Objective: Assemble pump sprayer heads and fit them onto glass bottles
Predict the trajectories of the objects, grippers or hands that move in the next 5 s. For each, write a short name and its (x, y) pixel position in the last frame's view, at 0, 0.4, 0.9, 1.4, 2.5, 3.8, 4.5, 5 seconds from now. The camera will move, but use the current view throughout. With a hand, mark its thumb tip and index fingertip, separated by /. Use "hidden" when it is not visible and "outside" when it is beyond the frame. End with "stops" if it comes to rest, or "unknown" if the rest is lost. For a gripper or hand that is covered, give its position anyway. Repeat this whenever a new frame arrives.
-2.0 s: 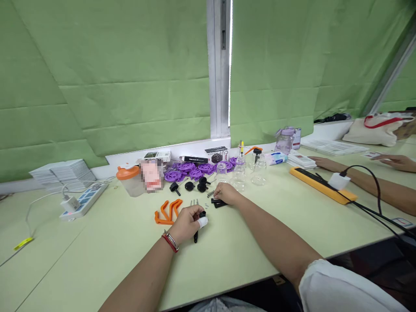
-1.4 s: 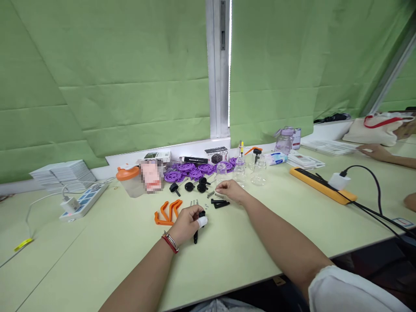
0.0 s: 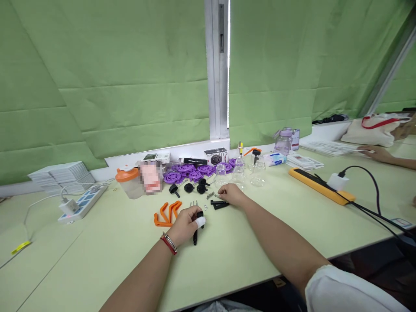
black plastic pump cylinder: (200, 217) (195, 217) (196, 218) (198, 217) (202, 222) (197, 235) stops
black plastic pump cylinder: (217, 202) (217, 202) (217, 202) (217, 202) (217, 202) (217, 202) (215, 200) (202, 206)
small metal spring: (218, 195) (219, 193) (200, 199) (196, 205) hidden hidden hidden hidden
left hand: (205, 219)/(203, 220) (200, 218)/(199, 218) (202, 220)/(201, 219) (204, 218)/(203, 218) (203, 219)/(203, 219) (192, 214)/(198, 216) (193, 214)/(198, 217) (201, 213)/(201, 197)
right hand: (220, 197)/(218, 195) (223, 196)/(217, 192) (203, 202)/(197, 199) (200, 209)/(193, 203) (198, 214)/(199, 212) (219, 203)/(218, 203) (219, 202)/(218, 202) (208, 208)/(208, 207)

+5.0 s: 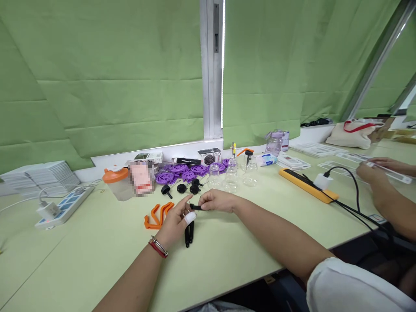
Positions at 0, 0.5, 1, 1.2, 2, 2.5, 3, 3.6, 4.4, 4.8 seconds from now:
black plastic pump cylinder: (196, 207) (198, 220) stops
left hand: (194, 214)/(194, 198) (203, 223)/(200, 226) (202, 225)/(198, 228) stops
right hand: (201, 210)/(201, 208) (214, 198)/(213, 199) (215, 204)/(213, 203) (215, 203)/(214, 204) (198, 219)/(196, 218) (198, 221)/(196, 218) (211, 194)/(207, 194) (208, 198)/(205, 198) (212, 194)/(204, 193) (205, 200)/(200, 193)

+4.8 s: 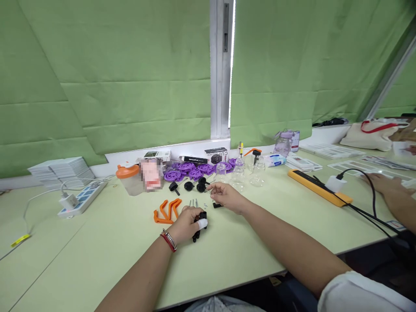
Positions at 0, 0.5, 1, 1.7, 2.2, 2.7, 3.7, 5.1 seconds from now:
black plastic pump cylinder: (203, 218) (203, 217) (203, 218) (208, 226) (201, 231) stops
black plastic pump cylinder: (218, 205) (218, 205) (218, 205) (218, 205) (218, 205) (219, 204) (203, 218) (204, 216)
small metal spring: (209, 191) (205, 205) (204, 210) hidden hidden hidden hidden hidden
left hand: (207, 222)/(203, 225) (207, 221)/(202, 224) (208, 221)/(204, 223) (203, 226)/(201, 217) (199, 235)/(197, 225) (202, 227)/(201, 217) (212, 222)/(207, 222) (210, 221)/(207, 221)
right hand: (211, 197)/(207, 190) (204, 209)/(201, 201) (207, 213)/(201, 208) (206, 217)/(206, 213) (199, 223)/(200, 222) (222, 209)/(219, 204) (216, 201)/(215, 199) (205, 213)/(202, 214)

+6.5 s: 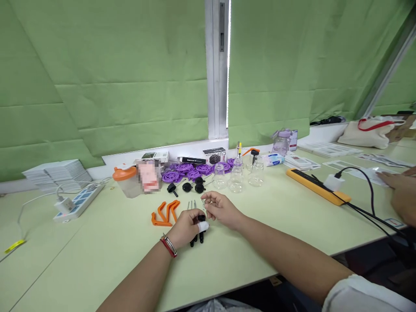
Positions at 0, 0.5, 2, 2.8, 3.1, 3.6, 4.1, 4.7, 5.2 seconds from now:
black plastic pump cylinder: (202, 219) (201, 221) (209, 224) (208, 228) (208, 228) (206, 231) hidden hidden hidden
bunch of orange trigger levers: (162, 214) (162, 214) (162, 214) (162, 214) (162, 214) (162, 214) (162, 214) (153, 219) (172, 220)
small metal spring: (205, 205) (202, 215) hidden hidden hidden hidden hidden hidden hidden
left hand: (210, 224)/(206, 223) (211, 226)/(208, 224) (199, 231)/(203, 213) (207, 247)/(209, 222) (197, 240)/(203, 213) (192, 243)/(207, 228) (186, 211)/(189, 203) (181, 207)/(185, 205) (172, 203)/(174, 199)
right hand: (205, 205)/(202, 199) (206, 217)/(201, 214) (206, 224)/(208, 216) (206, 228)/(208, 220) (207, 231)/(205, 221) (207, 239)/(202, 228) (186, 249)/(182, 226) (201, 261)/(193, 236) (213, 212)/(211, 197)

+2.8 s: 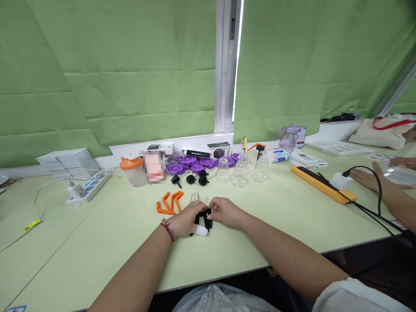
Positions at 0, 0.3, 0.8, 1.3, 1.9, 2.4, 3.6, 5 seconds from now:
black plastic pump cylinder: (192, 231) (192, 231) (194, 223) (192, 226) hidden hidden (216, 195) (216, 192)
black plastic pump cylinder: (197, 220) (197, 220) (200, 223) hidden hidden hidden hidden (220, 191)
black plastic pump cylinder: (206, 222) (206, 222) (205, 224) hidden hidden hidden hidden (225, 193)
black plastic pump cylinder: (210, 218) (210, 219) (208, 220) hidden hidden hidden hidden (229, 192)
black sprayer head with tube: (176, 179) (176, 179) (176, 179) (176, 179) (176, 179) (176, 179) (176, 179) (167, 175)
bunch of orange trigger levers: (166, 204) (166, 204) (166, 204) (166, 204) (158, 207) (176, 210) (179, 212) (171, 200)
left hand: (209, 235)/(211, 213) (200, 228)/(206, 203) (194, 231)/(209, 218) (190, 201)/(192, 194) (184, 197)/(189, 196) (176, 193)/(177, 190) (177, 197)/(179, 188) (165, 176)/(166, 172)
right hand: (208, 218)/(210, 211) (209, 221)/(207, 211) (209, 228)/(204, 217) (189, 236)/(186, 214) (203, 247)/(195, 224) (216, 203)/(214, 190) (214, 200)/(212, 186) (230, 180)/(227, 176)

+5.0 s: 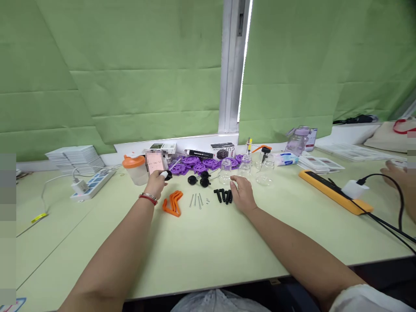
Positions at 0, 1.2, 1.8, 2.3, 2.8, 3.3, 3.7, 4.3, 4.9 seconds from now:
black sprayer head with tube: (168, 175) (143, 194) (177, 199) (178, 202) (179, 203) (187, 212) (184, 218) (170, 201) (172, 204)
orange trigger lever: (178, 201) (174, 206) (209, 190) (212, 190) (211, 190) (199, 207) (194, 210) (181, 193) (183, 196)
thin metal pin: (201, 199) (201, 199) (201, 199) (201, 199) (201, 199) (201, 199) (201, 199) (201, 199) (202, 213)
left hand: (165, 176)/(167, 172) (143, 187)/(144, 186) (183, 199)/(182, 192) (187, 207)/(186, 197) (187, 209)/(187, 199) (196, 219)/(197, 203) (185, 202)/(193, 202) (168, 191)/(173, 192) (171, 192)/(176, 194)
right hand: (232, 183)/(229, 178) (174, 209)/(179, 212) (212, 197)/(213, 201) (214, 198)/(214, 201) (213, 199)/(213, 202) (202, 211)/(206, 217) (200, 212)/(202, 219) (206, 208)/(203, 210) (206, 223)/(203, 229)

